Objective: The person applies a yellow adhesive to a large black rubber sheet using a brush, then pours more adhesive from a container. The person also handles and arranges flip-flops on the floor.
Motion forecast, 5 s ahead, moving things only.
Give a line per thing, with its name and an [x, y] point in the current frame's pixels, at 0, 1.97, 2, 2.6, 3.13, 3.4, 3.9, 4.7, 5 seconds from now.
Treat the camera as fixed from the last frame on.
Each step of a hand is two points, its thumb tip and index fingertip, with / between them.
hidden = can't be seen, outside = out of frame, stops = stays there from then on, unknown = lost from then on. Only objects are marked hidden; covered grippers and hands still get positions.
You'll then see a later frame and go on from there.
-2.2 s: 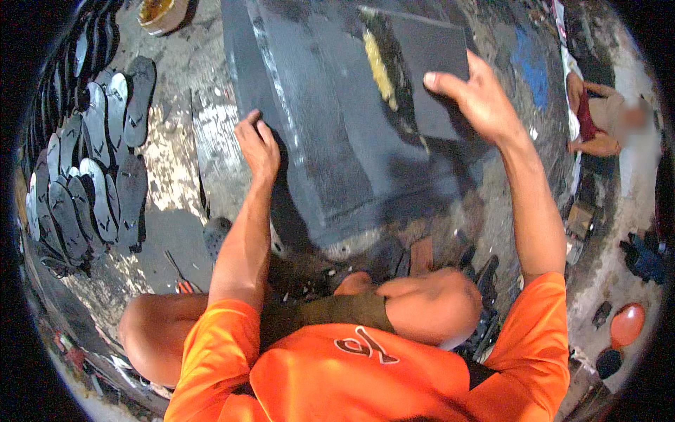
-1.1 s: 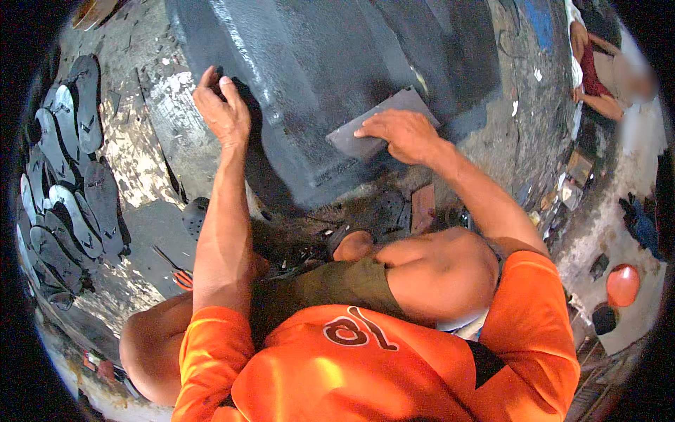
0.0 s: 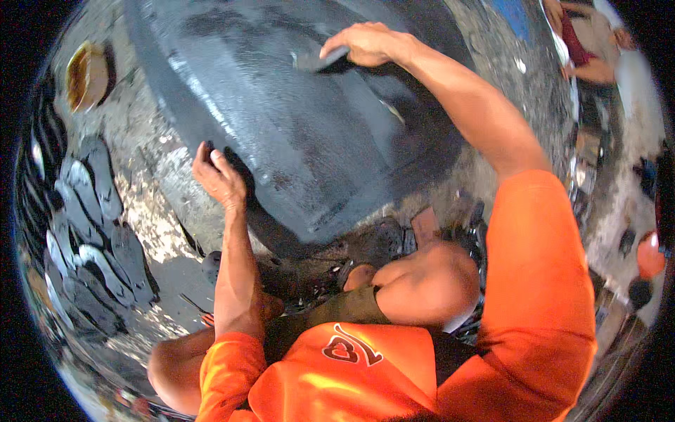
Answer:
flat grey rectangular glue spreader: [320, 60] [101, 57] [91, 60] [136, 61] [71, 88] [91, 53] [48, 96] [86, 78] [86, 78]
left hand: [216, 152]/[202, 145] [239, 147]/[220, 139] [238, 147]/[219, 140] [240, 142]/[219, 134] [239, 143]/[217, 136] [240, 145]/[219, 138] [238, 145]/[216, 138] [223, 148]/[209, 140] [254, 202]/[259, 209]
right hand: [357, 53]/[330, 57] [106, 49]/[89, 63] [97, 46]/[79, 61] [118, 48]/[125, 38] [81, 71]/[65, 83] [94, 43]/[79, 58] unknown

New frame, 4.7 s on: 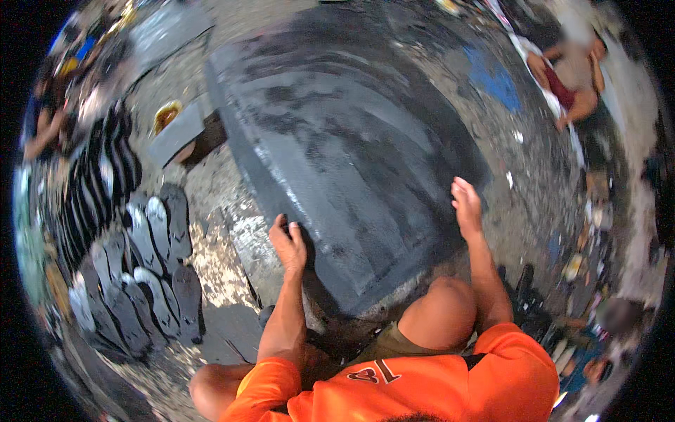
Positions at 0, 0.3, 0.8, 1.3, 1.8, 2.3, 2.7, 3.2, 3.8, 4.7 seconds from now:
large glue-coated black rubber sheet: [343, 153] [343, 153] [341, 147] [342, 139] [349, 118] [339, 50] outside hidden hidden outside
left hand: [294, 225]/[283, 217] [312, 273]/[314, 281] [323, 279]/[323, 282] [329, 280]/[340, 278] [354, 216]/[343, 223] unknown
right hand: [457, 190]/[455, 182] [486, 214]/[483, 211] [489, 185]/[478, 185] [476, 154]/[464, 158] [481, 133]/[479, 143] outside unknown

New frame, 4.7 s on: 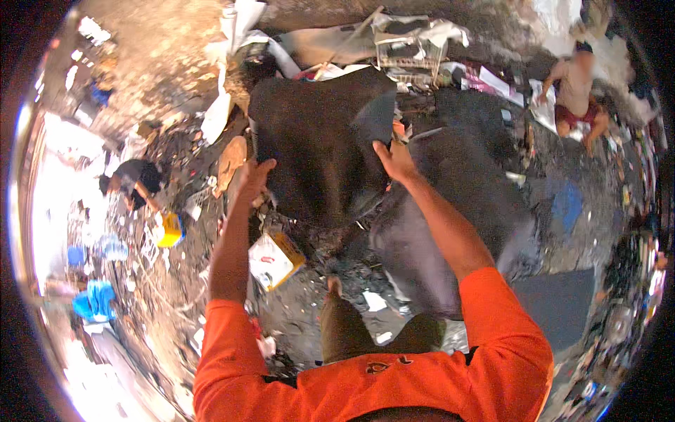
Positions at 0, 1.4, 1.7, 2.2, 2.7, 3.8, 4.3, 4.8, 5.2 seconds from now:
flat grey rectangular glue spreader: [528, 381] [528, 381] [528, 381] [528, 381] [528, 381] [544, 404] [503, 420] [386, 400] [328, 416]
large glue-coated black rubber sheet: [322, 142] [335, 158] stops
left hand: [272, 160]/[270, 149] [366, 280]/[366, 279] [443, 315]/[430, 315] [491, 290]/[472, 288] [569, 346]/[567, 340] [550, 398]/[547, 394] [509, 412]/[512, 406] [465, 403]/[462, 402] [468, 416]/[472, 411]
right hand: [375, 145]/[383, 135] [382, 402]/[388, 403] [386, 410]/[388, 411] [444, 395]/[444, 394] [495, 401]/[489, 394] [509, 383]/[503, 378] [518, 400]/[506, 410] [405, 394]/[396, 386] [341, 415]/[335, 407]

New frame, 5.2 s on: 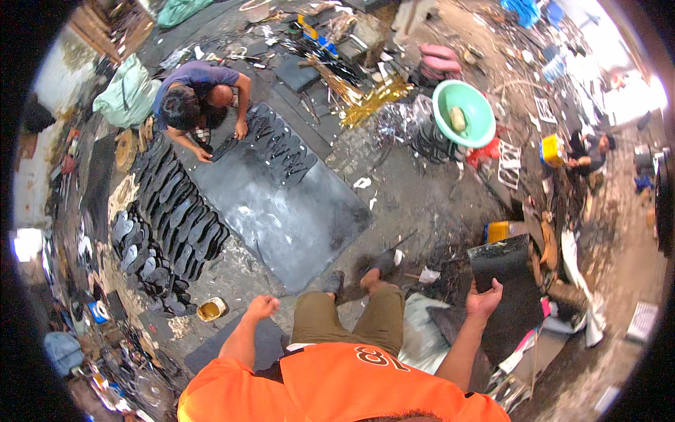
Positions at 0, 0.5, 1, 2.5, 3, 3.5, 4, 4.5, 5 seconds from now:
flat grey rectangular glue spreader: [500, 264] [422, 84] [324, 20] hidden hidden hidden hidden hidden hidden
white tub of yellow adhesive: [211, 309] [211, 309] [211, 309] [211, 309] [211, 309] [211, 309] [211, 309] [213, 314] [171, 346]
left hand: [277, 300]/[277, 304] [319, 258]/[327, 269] [325, 216]/[340, 220] [400, 137]/[401, 134] [442, 187]/[439, 185] [445, 296]/[446, 288] [315, 397]/[318, 396] [200, 315]/[207, 312] [170, 347]/[171, 342]
right hand: [496, 277]/[494, 269] [440, 92]/[439, 88] [337, 16]/[338, 19] [319, 53]/[319, 52] [285, 134]/[282, 136] [291, 305]/[291, 298] [253, 297]/[258, 293] [217, 293]/[225, 296] [161, 323]/[176, 325]

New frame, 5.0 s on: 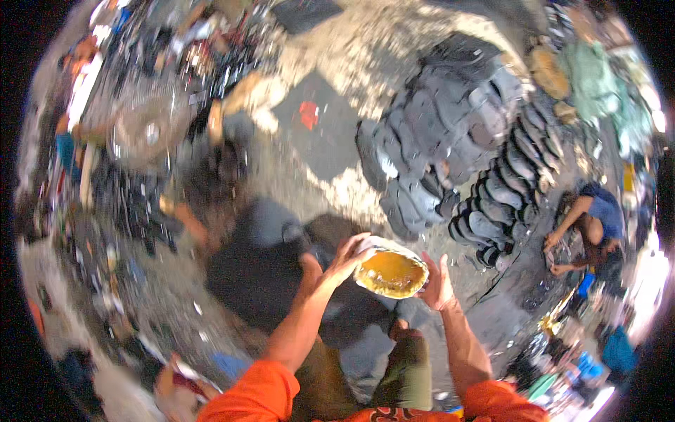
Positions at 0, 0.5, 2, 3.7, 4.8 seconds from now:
white tub of yellow adhesive: [390, 270] [220, 68] outside hidden hidden
left hand: [370, 251]/[369, 235] [182, 81]/[196, 75] outside outside [467, 102]/[465, 94]
right hand: [448, 256]/[421, 256] [402, 57]/[397, 64] outside outside [275, 25]/[272, 28]

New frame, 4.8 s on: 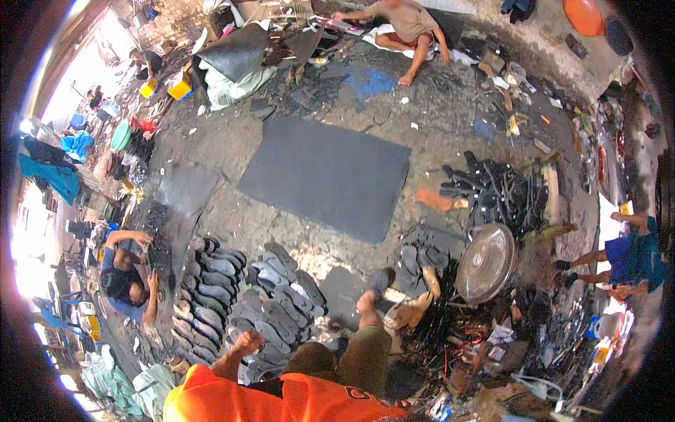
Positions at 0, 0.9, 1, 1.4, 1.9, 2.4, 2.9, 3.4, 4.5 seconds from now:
smaller glossy black rubber sheet: [303, 44] [303, 44] [303, 44] [303, 44] [303, 44] [305, 39] [273, 71] [282, 147] [303, 183]
left hand: [260, 337]/[263, 342] [281, 215]/[290, 224] [271, 174]/[280, 181] [291, 132]/[295, 140] [349, 117]/[357, 124] [394, 115]/[403, 118] [362, 157]/[365, 159] [330, 236]/[335, 239] [310, 220]/[304, 228]
right hand: [400, 360]/[404, 358] [358, 71]/[362, 73] [359, 70]/[364, 73] [351, 51]/[356, 54] [347, 35]/[352, 40] [313, 10]/[312, 15] [294, 38]/[293, 43] [290, 170]/[287, 175] [280, 173]/[281, 172]

